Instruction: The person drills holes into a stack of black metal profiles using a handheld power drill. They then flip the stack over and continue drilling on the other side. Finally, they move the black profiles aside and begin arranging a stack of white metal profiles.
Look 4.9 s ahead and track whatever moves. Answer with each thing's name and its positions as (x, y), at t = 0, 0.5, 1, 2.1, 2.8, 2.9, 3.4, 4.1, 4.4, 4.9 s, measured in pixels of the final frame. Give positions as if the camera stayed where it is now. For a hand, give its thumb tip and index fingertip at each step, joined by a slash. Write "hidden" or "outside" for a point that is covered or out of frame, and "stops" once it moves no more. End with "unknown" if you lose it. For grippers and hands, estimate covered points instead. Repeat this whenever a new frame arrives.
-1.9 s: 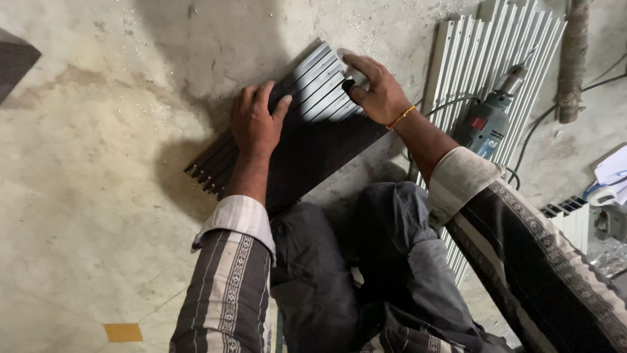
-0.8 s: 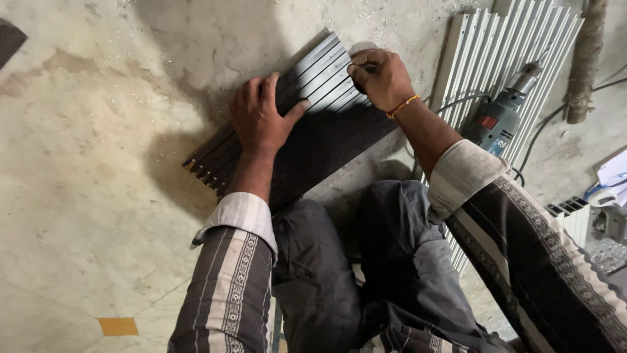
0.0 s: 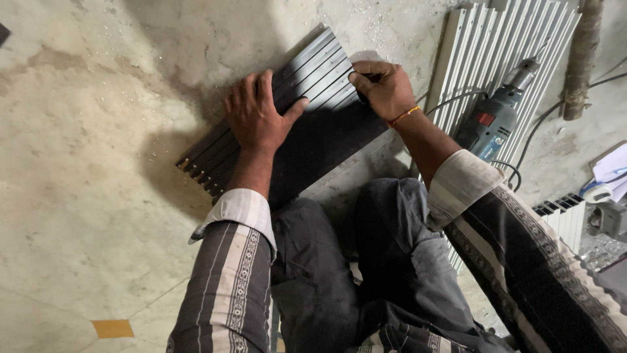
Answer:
left hand: (309, 101)/(268, 69) (313, 113)/(266, 67) (316, 122)/(270, 66) (319, 130)/(279, 80) (318, 134)/(279, 81) (320, 136)/(278, 81) (319, 144)/(281, 82) (330, 156)/(300, 103) stops
right hand: (344, 71)/(344, 65) (362, 80)/(361, 72) (393, 119)/(399, 91) (356, 117)/(364, 81) (360, 120)/(375, 83) (365, 124)/(373, 89) (361, 125)/(369, 94) (371, 132)/(377, 104) (369, 131)/(373, 105) (370, 137)/(380, 110)

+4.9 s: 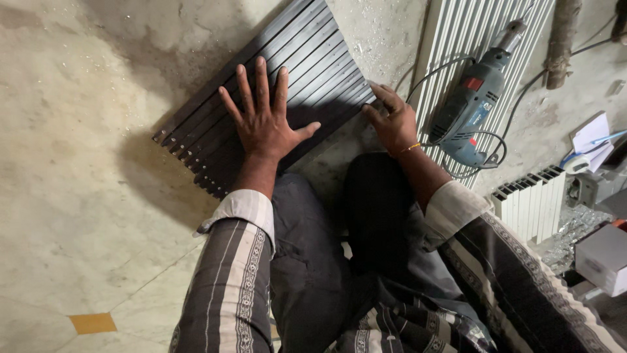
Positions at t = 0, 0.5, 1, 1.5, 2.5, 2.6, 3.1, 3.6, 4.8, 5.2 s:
stack of black metal profiles: (269, 100) (266, 103) (263, 105) (263, 105) (256, 118) (256, 118) (253, 118) (251, 113) stops
blue-green corded power drill: (475, 94) (475, 94) (482, 95) (433, 205) (443, 163) (441, 160) (434, 158) (425, 151) (434, 134) (421, 134)
left hand: (316, 124)/(282, 66) (316, 127)/(282, 71) (305, 84)/(246, 36) (400, 146)/(409, 148) (318, 131)/(331, 103) (316, 131)/(331, 102) (318, 130)/(331, 103) stops
right hand: (359, 102)/(368, 74) (443, 108)/(482, 81) (456, 98)/(490, 92) (471, 290)/(461, 195) (461, 212)/(474, 157) (459, 208)/(472, 154) (458, 204)/(457, 149) (456, 190)/(434, 136) (482, 183)/(452, 115) (463, 183)/(433, 119)

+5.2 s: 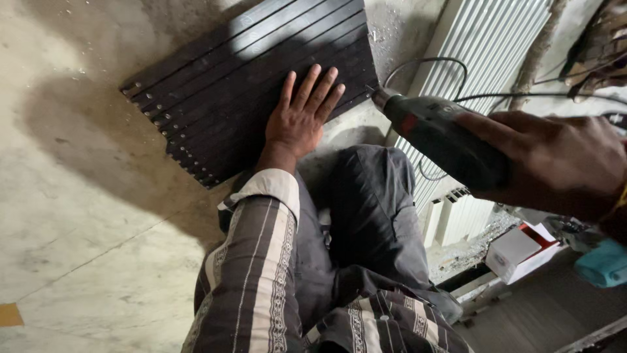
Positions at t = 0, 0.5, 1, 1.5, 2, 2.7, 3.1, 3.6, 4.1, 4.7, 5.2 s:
blue-green corded power drill: (441, 137) (435, 134) (437, 136) (436, 136) (440, 139) (442, 128) (437, 126) (445, 118) (443, 114) (435, 106) (447, 103)
right hand: (474, 189)/(458, 124) (466, 178)/(433, 118) (468, 178)/(436, 122) (467, 179)/(437, 121) (473, 180)/(435, 127) (479, 171)/(450, 114) (476, 162)/(440, 118) (496, 174)/(457, 117) (487, 161)/(450, 104) (474, 149)/(424, 99) (501, 157)/(454, 91)

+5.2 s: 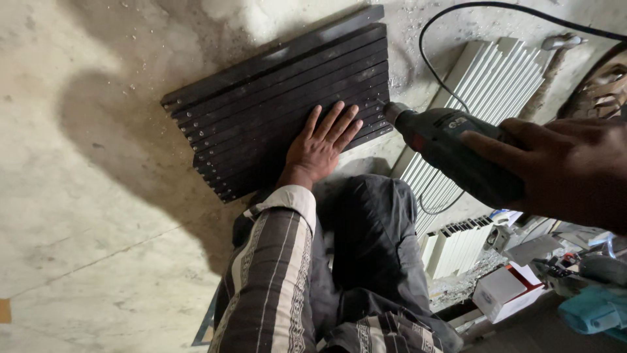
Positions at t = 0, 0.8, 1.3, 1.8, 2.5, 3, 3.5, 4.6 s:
blue-green corded power drill: (456, 150) (450, 146) (456, 140) (455, 141) (447, 134) (482, 147) (475, 137) (457, 130)
left hand: (340, 146)/(360, 121) (337, 145)/(359, 120) (340, 145)/(360, 119) (339, 147)/(360, 121) (339, 141)/(360, 118) (344, 157)/(366, 121) (323, 70)/(296, 39) (323, 70)/(295, 39)
right hand: (500, 202)/(462, 141) (481, 187)/(439, 140) (494, 187)/(457, 131) (486, 186)/(451, 131) (472, 163)/(435, 126) (529, 189)/(495, 136) (513, 181)/(504, 119) (489, 174)/(460, 115)

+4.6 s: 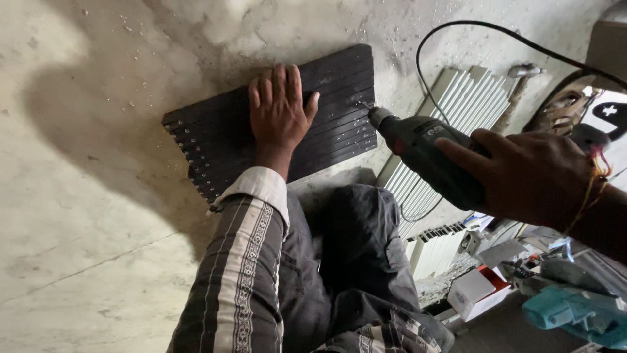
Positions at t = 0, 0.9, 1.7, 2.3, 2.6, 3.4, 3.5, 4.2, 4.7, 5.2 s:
blue-green corded power drill: (433, 155) (434, 142) (423, 140) (415, 132) (435, 131) (428, 131) (428, 128) (441, 117) (436, 119) (424, 109)
right hand: (459, 195)/(436, 143) (469, 189)/(443, 129) (441, 171)/(415, 132) (440, 159)/(402, 123) (470, 181)/(441, 122) (460, 158)/(424, 121) (459, 157)/(420, 123) (480, 162)/(444, 103) (473, 160)/(436, 113) (453, 137)/(413, 96)

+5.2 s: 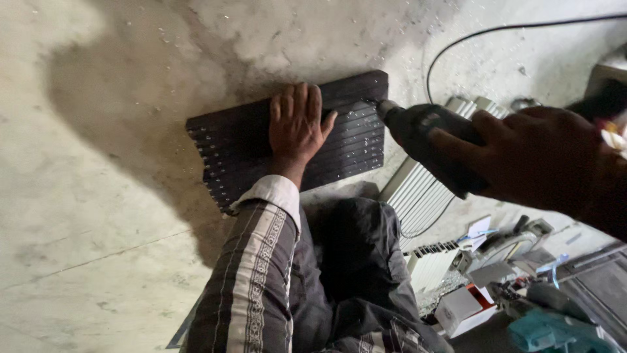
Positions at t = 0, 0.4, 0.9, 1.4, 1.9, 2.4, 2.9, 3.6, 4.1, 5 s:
stack of black metal profiles: (290, 140) (289, 140) (289, 139) (290, 141) (289, 140) (290, 141) (289, 141) (288, 139) (289, 143) (356, 213)
blue-green corded power drill: (437, 143) (461, 141) (447, 143) (436, 133) (462, 142) (459, 136) (456, 134) (440, 119) (511, 183) (410, 326)
left hand: (334, 112)/(313, 85) (334, 113)/(314, 86) (334, 113)/(313, 87) (336, 114)/(314, 86) (335, 112)/(314, 85) (334, 112)/(314, 85) (334, 113)/(313, 85) (333, 113)/(312, 85) (335, 113)/(314, 85) (396, 278)/(399, 283)
right hand: (462, 171)/(428, 131) (489, 189)/(471, 130) (476, 183)/(447, 131) (456, 163)/(422, 123) (492, 188)/(464, 130) (488, 184)/(465, 122) (488, 181)/(469, 120) (464, 145)/(424, 115) (542, 235)/(548, 163) (405, 334)/(432, 321)

